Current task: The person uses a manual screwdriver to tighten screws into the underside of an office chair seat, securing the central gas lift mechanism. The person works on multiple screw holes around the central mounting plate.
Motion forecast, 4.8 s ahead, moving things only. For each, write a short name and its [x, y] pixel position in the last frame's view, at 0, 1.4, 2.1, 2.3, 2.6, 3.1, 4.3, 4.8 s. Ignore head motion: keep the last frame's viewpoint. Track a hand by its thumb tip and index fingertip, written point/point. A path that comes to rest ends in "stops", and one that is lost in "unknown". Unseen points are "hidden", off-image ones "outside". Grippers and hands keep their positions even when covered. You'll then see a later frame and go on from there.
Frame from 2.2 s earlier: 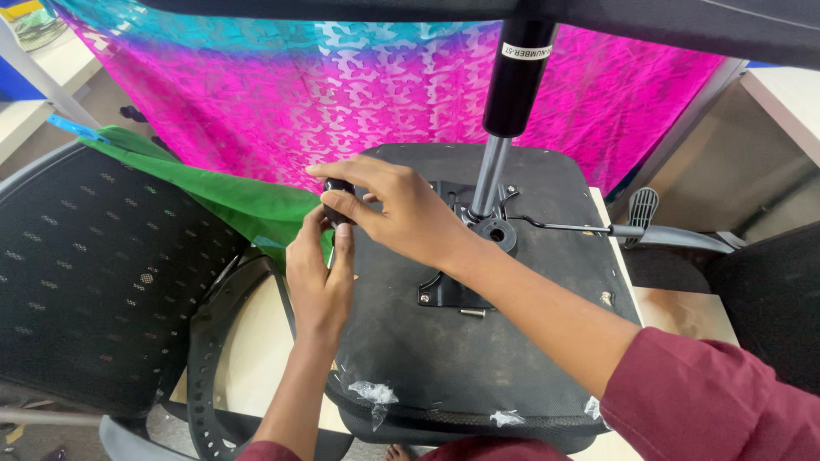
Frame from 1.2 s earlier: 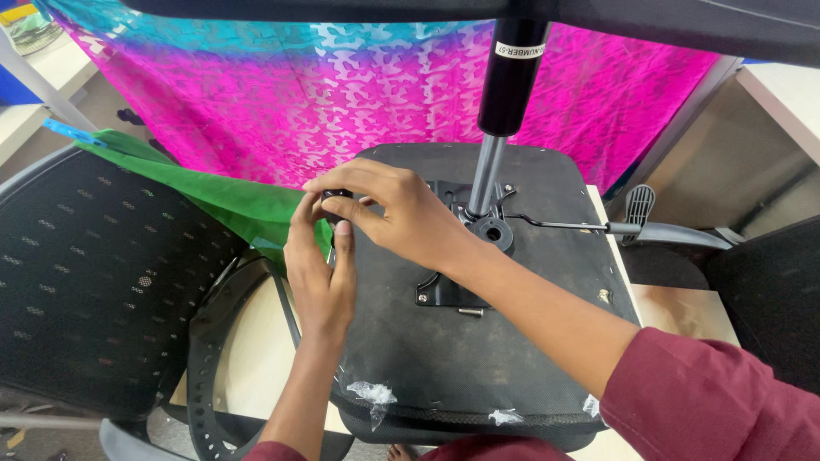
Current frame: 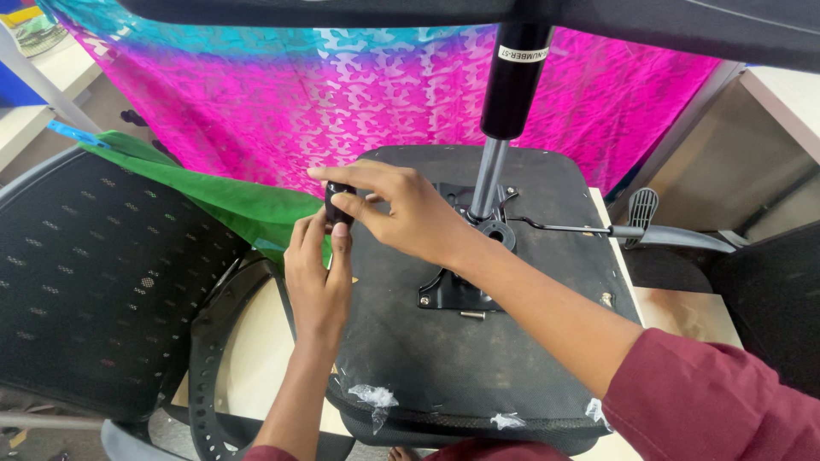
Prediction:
right hand: [331, 200]/[310, 170] [333, 226]/[317, 192] [337, 213]/[323, 181] [339, 199]/[316, 164] [336, 210]/[322, 175] [328, 202]/[308, 159] [323, 207]/[315, 179] [325, 189]/[310, 160]

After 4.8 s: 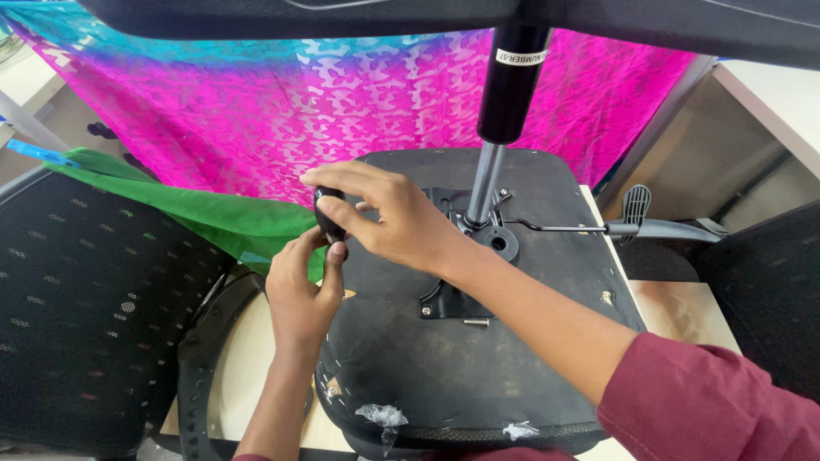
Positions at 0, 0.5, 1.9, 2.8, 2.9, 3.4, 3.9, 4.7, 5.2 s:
black-handled screwdriver: [332, 230] [327, 233] [323, 234] [325, 235] [328, 234] [399, 195] [395, 184] [376, 152] [360, 151]
silver screw: [477, 323] [477, 323] [477, 323] [477, 323] [477, 323] [480, 324] [421, 275] [347, 214] [342, 216]
left hand: [343, 245]/[326, 229] [343, 247]/[315, 220] [337, 252]/[323, 237] [337, 251]/[325, 244] [343, 248]/[323, 234] [478, 329]/[480, 312] [478, 341]/[472, 332] [343, 216]/[338, 208] [348, 220]/[340, 209]
right hand: [321, 204]/[302, 174] [312, 217]/[294, 184] [316, 214]/[292, 182] [295, 227]/[325, 208] [305, 229]/[320, 205] [377, 164]/[396, 152] [381, 156]/[393, 137] [370, 127]/[379, 110] [355, 125]/[361, 108]

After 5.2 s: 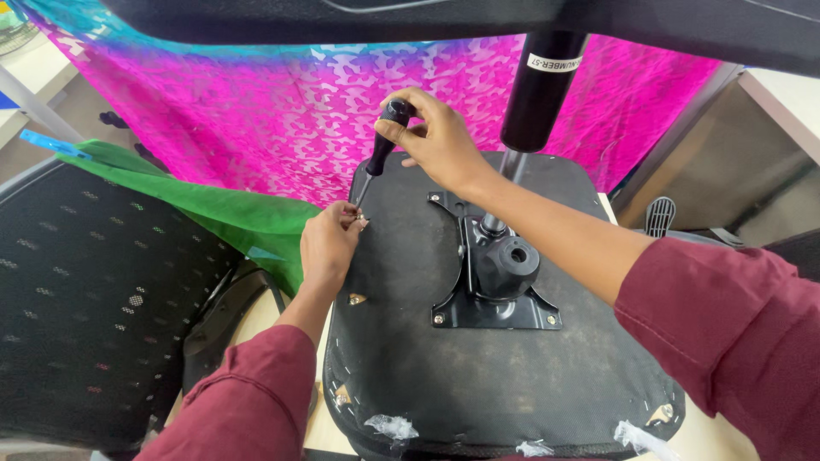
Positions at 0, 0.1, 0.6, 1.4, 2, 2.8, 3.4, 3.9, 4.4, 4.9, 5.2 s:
black-handled screwdriver: [381, 152] [381, 153] [379, 154] [364, 157] [365, 148] [363, 157] [355, 149] [358, 150] [355, 153] [363, 156] [363, 154]
left hand: [363, 220]/[355, 209] [363, 220]/[354, 211] [365, 222]/[357, 213] [385, 160]/[358, 141] [377, 156]/[356, 132] [376, 165]/[350, 145] [367, 162]/[350, 144] [368, 163]/[354, 146] [369, 162]/[333, 133] [367, 146]/[344, 121] [380, 153]/[350, 132]
right hand: [377, 126]/[383, 108] [375, 125]/[383, 109] [369, 129]/[380, 109] [357, 136]/[342, 99] [360, 118]/[347, 94] [358, 129]/[351, 102] [352, 129]/[338, 95] [354, 131]/[338, 99] [349, 136]/[336, 110] [346, 135]/[325, 100] [353, 139]/[350, 115]

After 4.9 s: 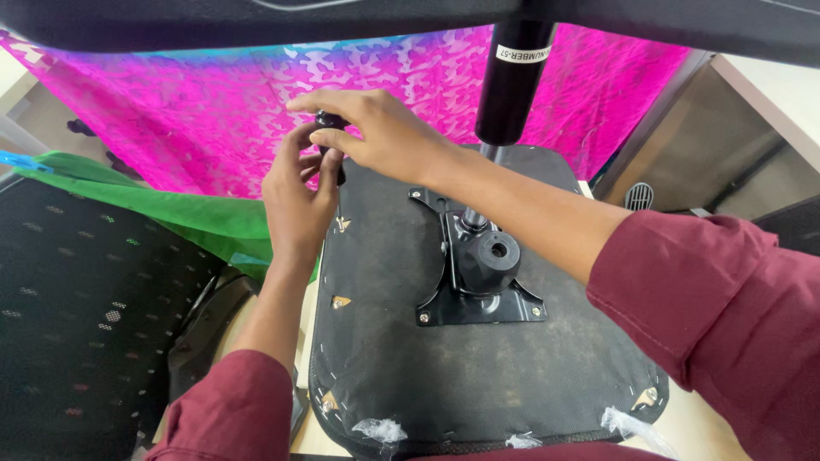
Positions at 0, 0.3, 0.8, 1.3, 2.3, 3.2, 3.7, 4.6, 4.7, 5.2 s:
left hand: [337, 147]/[312, 122] [351, 154]/[320, 133] [349, 159]/[322, 122] [362, 168]/[325, 132] [353, 163]/[331, 140] [354, 164]/[338, 136] [362, 166]/[331, 132] [360, 172]/[331, 145] [359, 168]/[340, 144] [359, 169]/[339, 146]
right hand: [312, 138]/[287, 102] [322, 141]/[318, 116] [324, 138]/[309, 96] [332, 139]/[323, 102] [327, 144]/[312, 105] [341, 156]/[326, 120] [338, 145]/[320, 103] [337, 150]/[340, 121] [333, 148]/[344, 122] [338, 153]/[327, 117]

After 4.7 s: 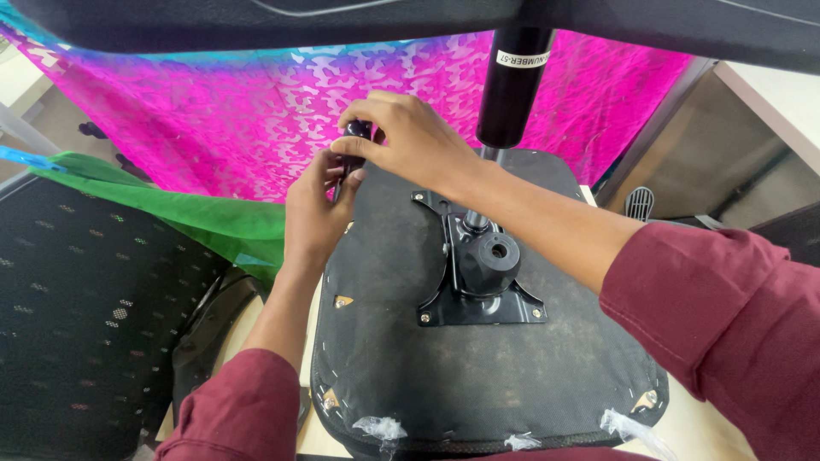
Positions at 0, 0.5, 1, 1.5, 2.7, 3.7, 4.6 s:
right hand: [336, 150]/[347, 125] [340, 155]/[330, 120] [342, 155]/[325, 123] [345, 147]/[329, 116] [344, 153]/[318, 117] [350, 154]/[341, 120] [350, 159]/[351, 128]

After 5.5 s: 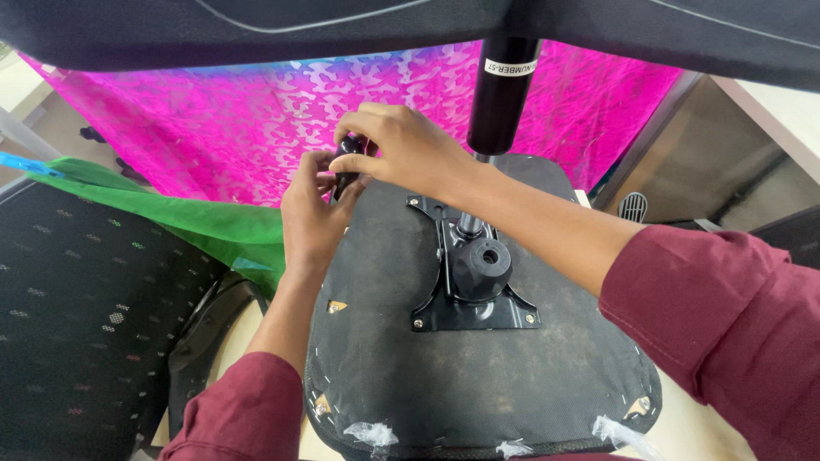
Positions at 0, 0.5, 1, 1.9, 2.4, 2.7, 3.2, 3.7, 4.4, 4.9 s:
left hand: [365, 181]/[333, 154] [358, 186]/[333, 162] [353, 182]/[329, 151] [353, 181]/[315, 136] [355, 181]/[313, 143] [352, 184]/[324, 151] [348, 181]/[319, 144] [350, 186]/[319, 151] [350, 184]/[329, 153] [354, 190]/[327, 153]
right hand: [342, 170]/[349, 141] [339, 177]/[349, 144] [333, 168]/[326, 130] [335, 172]/[312, 137] [334, 168]/[313, 144] [331, 179]/[317, 137] [331, 171]/[306, 145] [331, 177]/[330, 143] [326, 178]/[314, 143] [326, 182]/[312, 146]

